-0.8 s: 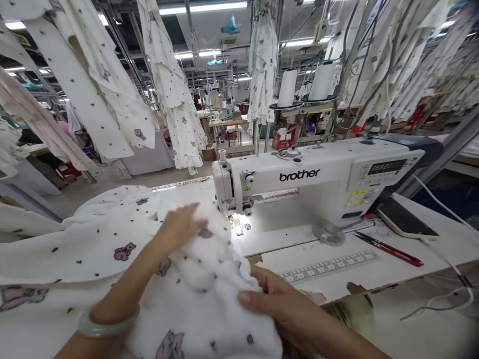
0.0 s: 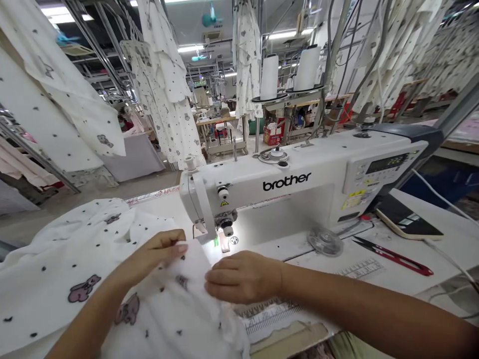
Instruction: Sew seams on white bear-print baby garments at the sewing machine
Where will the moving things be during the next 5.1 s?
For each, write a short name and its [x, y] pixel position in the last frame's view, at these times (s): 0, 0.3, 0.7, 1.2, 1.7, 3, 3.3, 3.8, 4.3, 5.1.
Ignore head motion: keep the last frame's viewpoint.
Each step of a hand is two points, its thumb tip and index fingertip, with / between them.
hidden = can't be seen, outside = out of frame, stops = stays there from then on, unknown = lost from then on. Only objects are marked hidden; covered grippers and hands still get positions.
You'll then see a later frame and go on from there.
white bear-print baby garment: [120, 281] [127, 269] [130, 261] [129, 264] [128, 265] [136, 264] [137, 266] [136, 271] [139, 268] [139, 262]
left hand: [190, 242]/[181, 252] [207, 242]/[195, 246] [206, 256]/[201, 262] [208, 255]/[203, 261] unknown
right hand: [214, 289]/[212, 284] [221, 272]/[218, 273] [225, 288]/[227, 292] [227, 275]/[221, 271] [222, 273]/[217, 264] [223, 258]/[224, 255] [225, 259]/[224, 252] [236, 327]/[235, 302] [229, 311]/[241, 313] [229, 313]/[234, 313]

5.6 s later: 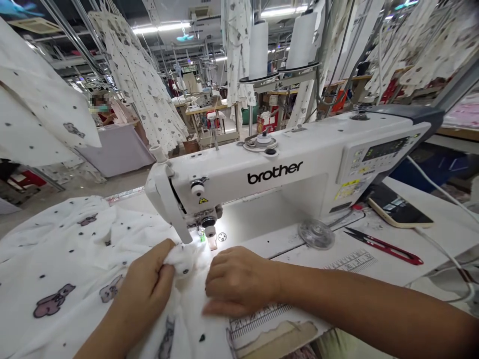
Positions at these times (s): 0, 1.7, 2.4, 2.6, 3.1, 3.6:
white bear-print baby garment: [105, 275] [117, 275] [117, 272] [112, 275] [112, 273] [90, 313]
right hand: [206, 316]/[221, 297] [212, 279]/[216, 275] [218, 276]/[222, 274] [215, 268]/[214, 262] [213, 258]/[212, 246] [223, 289]/[219, 275]

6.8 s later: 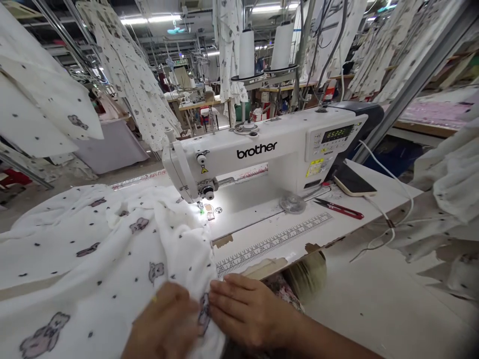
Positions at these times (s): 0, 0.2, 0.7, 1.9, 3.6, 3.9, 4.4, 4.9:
white bear-print baby garment: [112, 271] [108, 273] [125, 246] [134, 228] [124, 240] [125, 239] [124, 239] [130, 230]
left hand: [185, 289]/[193, 287] [184, 228]/[180, 230] [182, 230]/[183, 226] [193, 221]/[190, 221] [185, 222]/[177, 235] [181, 227]/[176, 235] [182, 217]/[198, 211] [196, 217]/[198, 216]
right hand: [218, 319]/[213, 310] [215, 315]/[213, 308] [233, 307]/[237, 307] [219, 263]/[224, 264] unknown

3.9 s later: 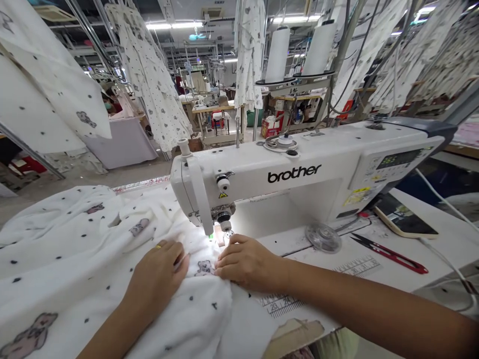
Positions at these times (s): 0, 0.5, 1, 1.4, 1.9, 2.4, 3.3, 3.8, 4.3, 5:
white bear-print baby garment: [112, 271] [113, 268] [120, 261] [123, 261] [123, 263] [128, 261] [114, 267] [111, 260] [114, 260] [107, 259]
left hand: [183, 254]/[177, 264] [186, 240]/[205, 233] [203, 246]/[205, 243] [199, 260]/[203, 265] [208, 242]/[199, 257] [205, 260]/[208, 257] [200, 264]/[217, 259] [195, 246]/[211, 244] [168, 276]/[196, 249] [200, 273]/[219, 264]
right hand: [221, 271]/[219, 278] [220, 258]/[225, 268] [218, 254]/[211, 256] [218, 251]/[215, 245] [225, 256]/[223, 259] [230, 264]/[223, 267] [222, 258]/[219, 254] [222, 252]/[221, 245] [229, 306]/[232, 294] [228, 307]/[239, 292]

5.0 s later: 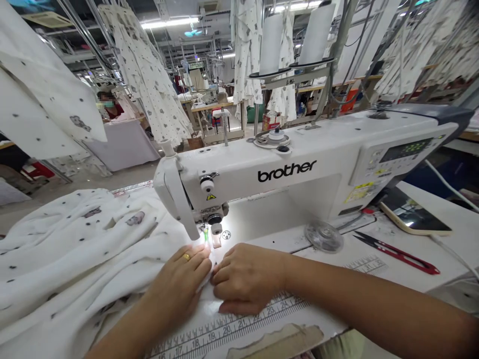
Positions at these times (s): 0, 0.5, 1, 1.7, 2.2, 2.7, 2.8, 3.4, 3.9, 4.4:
left hand: [193, 276]/[213, 267] [189, 263]/[205, 257] [198, 259]/[206, 263] [200, 259]/[210, 256] [202, 257]/[209, 260] [201, 256]/[210, 257] [201, 255]/[210, 256] [203, 258]/[213, 256] [196, 257]/[210, 247] [192, 258]/[208, 246]
right hand: [222, 311]/[234, 296] [218, 288]/[222, 278] [215, 281]/[217, 274] [215, 275]/[216, 266] [217, 275]/[217, 269] [217, 266]/[214, 261] [218, 261]/[214, 256] [219, 264]/[219, 262] [215, 258]/[213, 249] [214, 257]/[216, 254]

